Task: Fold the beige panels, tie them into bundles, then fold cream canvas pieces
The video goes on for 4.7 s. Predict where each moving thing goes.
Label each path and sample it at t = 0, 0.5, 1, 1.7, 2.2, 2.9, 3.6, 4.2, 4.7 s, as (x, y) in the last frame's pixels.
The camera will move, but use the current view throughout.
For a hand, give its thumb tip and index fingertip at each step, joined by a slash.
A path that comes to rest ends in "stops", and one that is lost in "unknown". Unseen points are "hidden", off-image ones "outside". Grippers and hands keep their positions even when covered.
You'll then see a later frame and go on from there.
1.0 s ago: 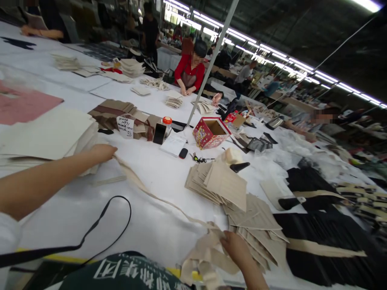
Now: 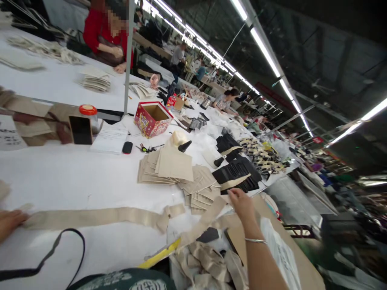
long beige fabric strip: (124, 215) (131, 218) (117, 221) stops
stack of ribbed beige panels: (174, 164) (174, 164) (171, 166) (148, 158) (109, 186) (113, 189) (111, 226) (115, 223) (108, 221)
right hand: (228, 192)/(228, 193) (194, 184)/(192, 185) (184, 159)/(183, 161) (162, 166)/(169, 152) (124, 197)/(130, 179) (124, 204)/(135, 185) (100, 257)/(103, 254) (143, 239)/(146, 240) (114, 231)/(116, 223)

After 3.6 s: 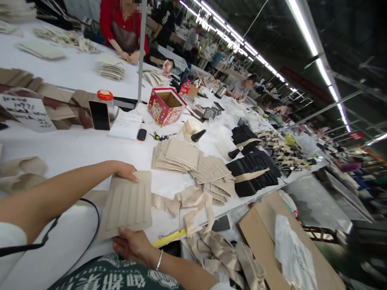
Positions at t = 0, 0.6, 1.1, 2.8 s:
stack of ribbed beige panels: (128, 203) (131, 201) (126, 199) (114, 179)
left hand: (137, 183)/(135, 181) (113, 188)/(110, 187) (116, 198)/(113, 194) unknown
right hand: (119, 228)/(122, 226) (157, 218)/(160, 220) (131, 207)/(132, 201) (119, 187)/(128, 186)

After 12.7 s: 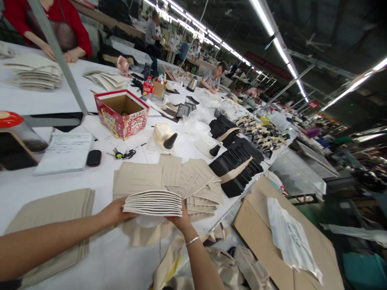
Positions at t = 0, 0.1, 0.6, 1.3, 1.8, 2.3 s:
stack of ribbed beige panels: (152, 204) (153, 201) (93, 221) outside outside (5, 259)
left hand: (135, 213)/(138, 202) (136, 210)/(140, 201) (49, 202)/(75, 182) outside outside outside
right hand: (165, 214)/(171, 196) (165, 214)/(169, 200) (110, 251)/(122, 212) (53, 214)/(36, 243) outside (43, 255)/(49, 245)

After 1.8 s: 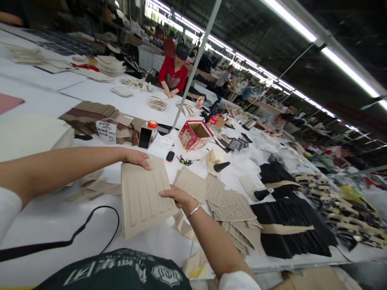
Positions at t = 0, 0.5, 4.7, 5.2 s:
stack of ribbed beige panels: (146, 196) (160, 181) (146, 184) (146, 184)
left hand: (151, 171)/(152, 171) (145, 148)/(152, 159) unknown
right hand: (161, 195)/(154, 191) (173, 188)/(168, 186) (198, 184)/(200, 180) unknown

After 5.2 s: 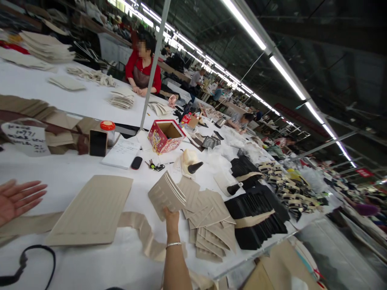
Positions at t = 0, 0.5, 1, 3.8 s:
thin stack of ribbed beige panels: (165, 191) (164, 191) (116, 187) (93, 206)

